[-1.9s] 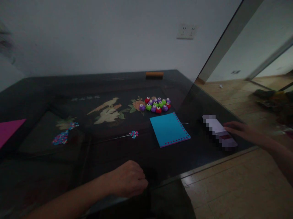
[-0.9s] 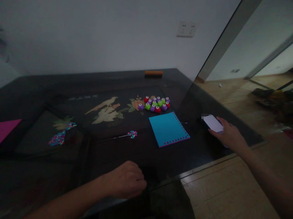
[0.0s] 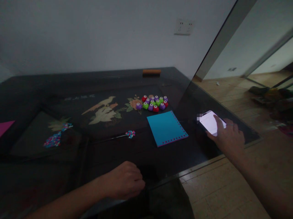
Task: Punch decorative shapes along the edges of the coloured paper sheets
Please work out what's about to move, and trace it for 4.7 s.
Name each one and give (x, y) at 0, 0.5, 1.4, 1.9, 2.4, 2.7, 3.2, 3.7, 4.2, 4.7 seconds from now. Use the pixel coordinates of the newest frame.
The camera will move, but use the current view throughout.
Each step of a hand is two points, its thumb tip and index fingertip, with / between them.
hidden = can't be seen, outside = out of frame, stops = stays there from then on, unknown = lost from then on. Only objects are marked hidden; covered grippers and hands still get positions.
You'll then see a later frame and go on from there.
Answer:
right hand: (209, 129)/(216, 116) (208, 129)/(213, 114) (208, 128)/(214, 114) (205, 125)/(213, 114) (204, 124)/(212, 114) (209, 132)/(218, 120) (214, 137)/(223, 123) (215, 140)/(226, 125) (216, 139)/(229, 124) (212, 133)/(223, 118)

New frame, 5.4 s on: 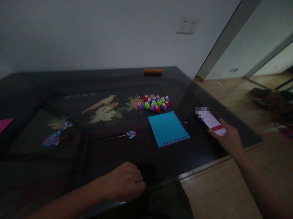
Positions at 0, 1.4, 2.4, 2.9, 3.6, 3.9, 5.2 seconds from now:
blue punched paper stacked on pink sheet: (168, 129) (168, 129) (168, 128) (168, 127) (175, 125) (155, 129) (139, 152)
left hand: (142, 189)/(136, 192) (147, 189)/(142, 191) (166, 156)/(169, 141) (165, 155)/(169, 141) (161, 141)/(164, 124) (140, 126)/(139, 114) (122, 155)/(106, 137)
right hand: (208, 129)/(220, 118) (209, 120)/(208, 115) (166, 111)/(166, 112) (167, 110)/(171, 112) (182, 120)/(178, 118) (166, 123)/(163, 118) (159, 142)/(159, 126)

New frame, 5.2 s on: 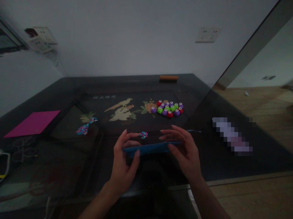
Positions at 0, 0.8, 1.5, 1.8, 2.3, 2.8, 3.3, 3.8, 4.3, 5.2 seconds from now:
blue punched paper stacked on pink sheet: (152, 149) (151, 149) (152, 148) (150, 147) (147, 144) (150, 149) (150, 154) (151, 159) (146, 149) (125, 135)
left hand: (137, 150)/(127, 132) (135, 151)/(135, 147) (138, 150)/(137, 144) (138, 145)/(135, 136) (136, 142)/(134, 134) (137, 153)/(135, 148) (136, 157)/(133, 153) (136, 160)/(137, 157) (133, 148)/(133, 141) (116, 121)/(119, 117)
right hand: (170, 144)/(171, 129) (167, 146)/(161, 147) (166, 144)/(163, 146) (165, 145)/(163, 145) (162, 150)/(159, 153) (163, 152)/(163, 144) (162, 157)/(164, 147) (169, 158)/(169, 149) (164, 147)/(163, 147) (138, 132)/(140, 128)

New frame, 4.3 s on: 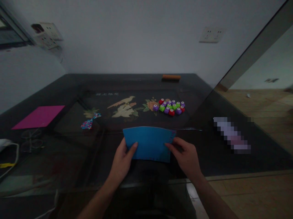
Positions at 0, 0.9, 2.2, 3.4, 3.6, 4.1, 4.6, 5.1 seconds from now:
blue punched paper stacked on pink sheet: (149, 144) (125, 131) (119, 134) (119, 134) (119, 133) (119, 134) stops
left hand: (137, 142)/(136, 135) (120, 116)/(123, 113) (116, 121)/(119, 119) (114, 121)/(116, 120) (114, 121)/(116, 120) (113, 122)/(116, 122) (127, 108)/(130, 105) (168, 102)/(170, 98)
right hand: (166, 142)/(165, 142) (141, 128)/(142, 124) (134, 148)/(132, 144) (133, 147)/(132, 143) (133, 147)/(132, 142) (133, 148)/(132, 142) (159, 121)/(158, 116) (171, 116)/(171, 100)

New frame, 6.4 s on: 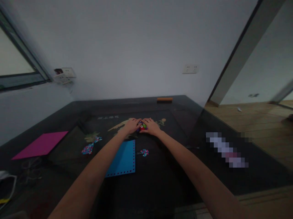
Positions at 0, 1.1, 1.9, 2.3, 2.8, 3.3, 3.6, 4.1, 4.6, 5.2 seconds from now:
bunch of colourful craft punches: (141, 126) (125, 129) (125, 130) (129, 129) (126, 132) (123, 134) (123, 133) (125, 133) (125, 133) (127, 133)
left hand: (141, 124)/(142, 121) (119, 121)/(118, 118) unknown
right hand: (140, 133)/(141, 120) (128, 134)/(130, 124) (134, 125)/(134, 122) (131, 126)/(130, 122) (129, 130)/(129, 125) (130, 128)/(129, 125) (132, 126)/(130, 123) (129, 129)/(128, 125) (128, 129)/(127, 125) (144, 134)/(141, 132)

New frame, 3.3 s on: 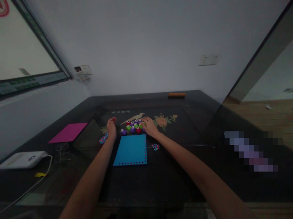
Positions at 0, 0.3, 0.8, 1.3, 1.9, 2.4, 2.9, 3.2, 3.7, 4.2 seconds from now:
left hand: (118, 118)/(117, 116) (118, 119)/(117, 116) (133, 123)/(136, 121) (137, 125)/(137, 120) (144, 129)/(145, 122) (155, 204)/(150, 202) (158, 207)/(145, 199) (150, 209)/(146, 200) (159, 207)/(150, 200) (159, 206)/(150, 200)
right hand: (141, 122)/(140, 120) (143, 120)/(141, 117) (140, 123)/(139, 119) (139, 123)/(138, 120) (155, 129)/(152, 126) (163, 198)/(170, 196) (158, 197)/(169, 194) (156, 192)/(165, 195) (156, 188)/(162, 195) (156, 187)/(162, 194)

